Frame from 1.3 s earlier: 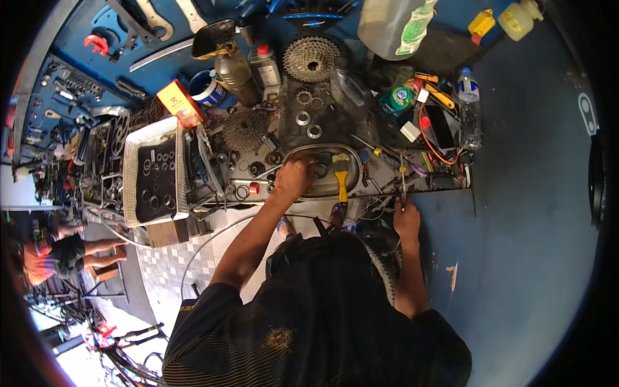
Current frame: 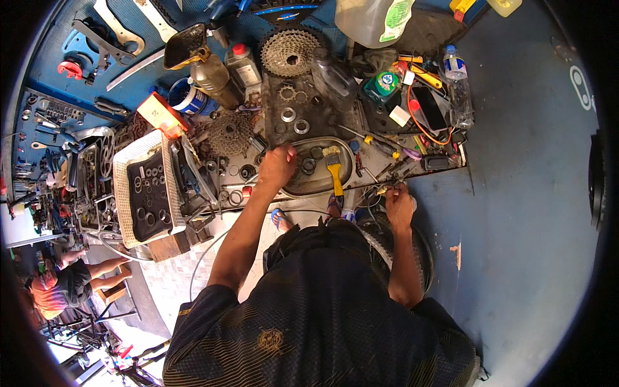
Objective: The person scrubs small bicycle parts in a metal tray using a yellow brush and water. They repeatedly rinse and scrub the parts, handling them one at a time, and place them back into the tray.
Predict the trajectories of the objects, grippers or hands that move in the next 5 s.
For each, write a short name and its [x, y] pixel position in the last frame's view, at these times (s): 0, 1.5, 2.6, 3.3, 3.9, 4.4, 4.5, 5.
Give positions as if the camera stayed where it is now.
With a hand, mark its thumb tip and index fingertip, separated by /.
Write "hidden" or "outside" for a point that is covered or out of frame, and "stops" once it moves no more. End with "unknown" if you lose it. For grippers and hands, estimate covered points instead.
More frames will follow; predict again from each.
yellow-handled brush: [334, 168] [334, 172] [354, 168] [353, 169] [352, 171] [345, 171] stops
small metal ring: hidden [298, 181] [293, 177] [290, 178] [288, 174] [286, 166] [287, 167] [291, 169]
left hand: [292, 158]/[292, 154] [297, 182]/[296, 174] [296, 182]/[293, 168] [291, 183]/[289, 170] [287, 180]/[286, 167] [282, 161]/[289, 155] [282, 162]/[290, 156] [288, 165]/[294, 160]
right hand: [390, 188]/[395, 187] [333, 192]/[346, 179] [360, 178]/[367, 169] [360, 181]/[366, 170] [360, 181]/[366, 170] [342, 173]/[350, 166] [339, 173]/[347, 167] [353, 191]/[350, 175]

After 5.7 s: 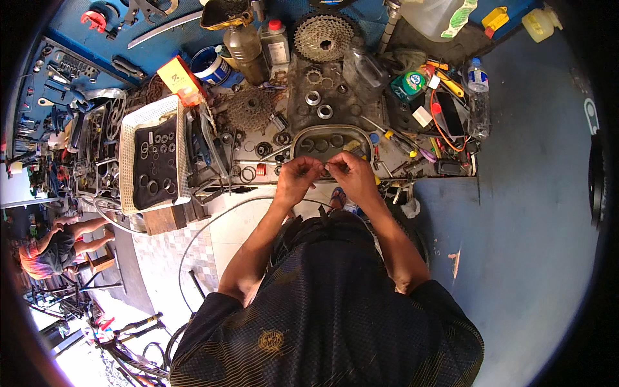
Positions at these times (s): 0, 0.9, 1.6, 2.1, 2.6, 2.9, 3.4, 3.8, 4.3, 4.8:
yellow-handled brush: [358, 151] [358, 151] [358, 151] [368, 156] [342, 156] [346, 152] [344, 168] [357, 164] [354, 156] [356, 157]
small metal ring: [323, 167] [321, 163] [317, 167] [307, 155] [311, 154] [315, 150] [316, 156] [314, 156] [320, 150] [313, 144]
left hand: [319, 166]/[320, 166] [312, 161]/[316, 163] [306, 166]/[308, 164] [301, 153]/[306, 144] [312, 152]/[317, 142] [308, 151]/[314, 143] [309, 152]/[314, 148] [311, 153]/[318, 151] [319, 157]/[323, 140] [317, 151]/[313, 138]
right hand: [328, 167]/[332, 163] [329, 164]/[331, 160] [343, 169]/[354, 151] [367, 168]/[373, 155] [331, 145]/[332, 150] [335, 145]/[342, 146] [331, 171]/[332, 161] [347, 165]/[349, 156] [338, 152]/[342, 151] [345, 151]/[348, 155]

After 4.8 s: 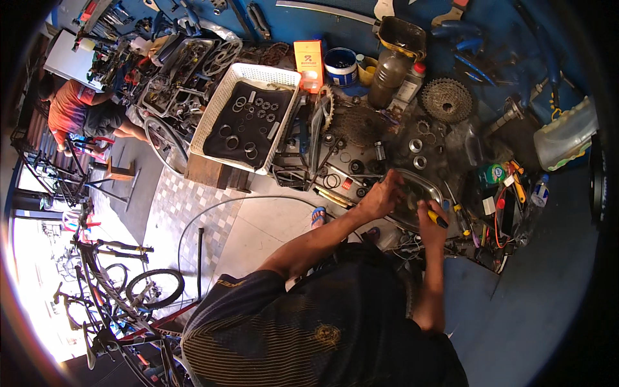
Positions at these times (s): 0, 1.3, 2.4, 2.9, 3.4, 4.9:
yellow-handled brush: [430, 214] [432, 224] [429, 220] [436, 211] [428, 224] [444, 220]
left hand: [397, 191]/[400, 179] [407, 195]/[405, 192] [397, 188]/[402, 187] stops
right hand: [420, 204]/[419, 208] [422, 216]/[424, 212] [419, 215]/[422, 215] [421, 196]/[420, 200] [418, 217]/[420, 215] [435, 215]/[441, 207]

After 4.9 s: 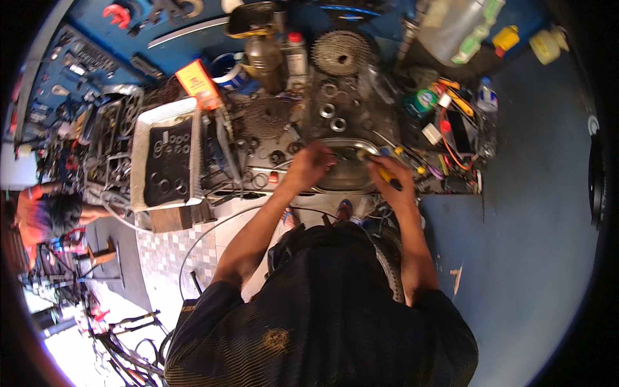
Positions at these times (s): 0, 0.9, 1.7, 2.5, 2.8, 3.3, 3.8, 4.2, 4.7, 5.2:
yellow-handled brush: [381, 170] [399, 166] [381, 181] [371, 159] [354, 175] [370, 174] [360, 162] [360, 161] [351, 175] [357, 175]
small metal ring: [327, 158] [164, 167] hidden hidden hidden hidden hidden hidden hidden hidden
small metal ring: hidden hidden [319, 152] [329, 153] [330, 158] [323, 160] [323, 157] [328, 155] [323, 164] [326, 164]
left hand: [329, 159]/[330, 155] [167, 162]/[170, 162] [314, 162]/[323, 150] [325, 147]/[332, 144] [325, 147]/[333, 146] [319, 156]/[326, 149] [320, 158]/[325, 151] [322, 155]/[327, 146] [318, 154]/[320, 151] [320, 158]/[327, 156]
right hand: [374, 168]/[376, 158] [390, 162]/[393, 156] [371, 178]/[375, 170] [353, 150]/[355, 153] [342, 175]/[345, 164] [363, 170]/[366, 165] [343, 156]/[348, 156] [345, 157]/[348, 159] [342, 177]/[343, 166] [344, 179]/[344, 165]

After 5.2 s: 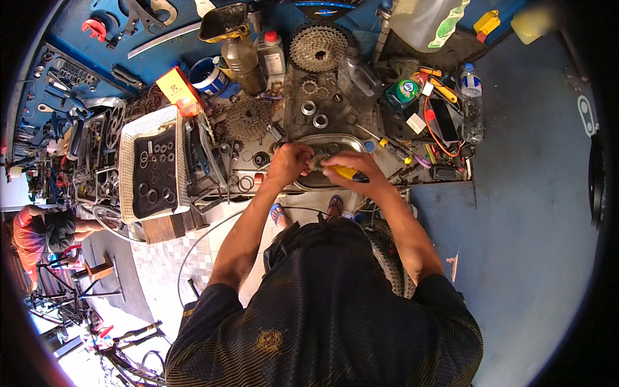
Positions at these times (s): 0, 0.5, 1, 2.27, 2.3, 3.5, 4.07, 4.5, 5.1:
dark translucent plastic jug: [361, 76] [361, 76] [361, 76] [361, 76] [361, 76] [380, 148] [371, 157] [366, 159] [365, 158]
small dark jug cap: [352, 52] [352, 52] [352, 52] [352, 52] [352, 52] [350, 129] [344, 142] [324, 135] [296, 137]
left hand: [305, 156]/[311, 153] [307, 158]/[316, 148] [305, 154]/[309, 145] [304, 162]/[307, 158] [305, 164]/[307, 159] [348, 142]/[363, 122] [352, 160]/[352, 138] [340, 141]/[322, 138] [308, 143]/[293, 141]
right hand: [329, 175]/[328, 162] [344, 174]/[347, 165] [339, 173]/[344, 166] [362, 163]/[355, 148] [364, 158]/[358, 140] [381, 145]/[388, 136] [377, 161]/[382, 146] [374, 165]/[377, 149] [373, 165]/[374, 148]

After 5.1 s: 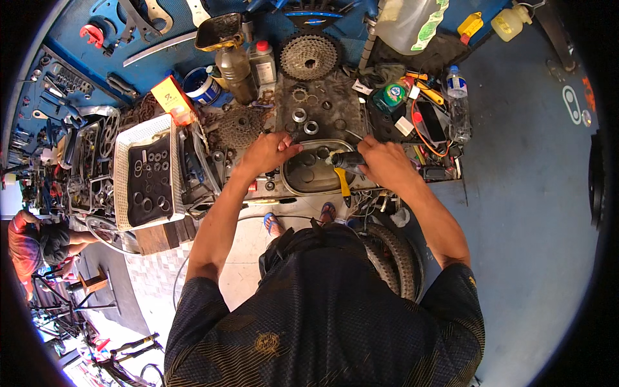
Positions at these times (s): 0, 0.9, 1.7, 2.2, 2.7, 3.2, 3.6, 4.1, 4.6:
yellow-handled brush: [341, 177] [341, 177] [341, 177] [341, 177] [341, 177] [341, 177] [341, 177] [341, 177] [345, 164]
dark translucent plastic jug: [356, 162] [356, 162] [355, 151] [350, 152] [345, 148] [351, 76] [346, 78] stops
small dark jug cap: [287, 144] [284, 148] [324, 138] [321, 136] [318, 133] [349, 49] [338, 54] stops
left hand: [299, 149]/[285, 147] [296, 152]/[282, 152] [332, 148]/[326, 132] [324, 156]/[320, 131] [328, 145]/[314, 134] [306, 152]/[303, 143] [288, 166]/[289, 158] [302, 189]/[299, 170] [301, 185]/[300, 173]
right hand: [364, 168]/[364, 152] [364, 171]/[365, 153] [364, 156]/[369, 142] [360, 157]/[365, 143] [351, 150]/[357, 137] [357, 68]/[375, 70] [347, 89]/[366, 75] [348, 167]/[338, 155] [347, 171]/[342, 162]

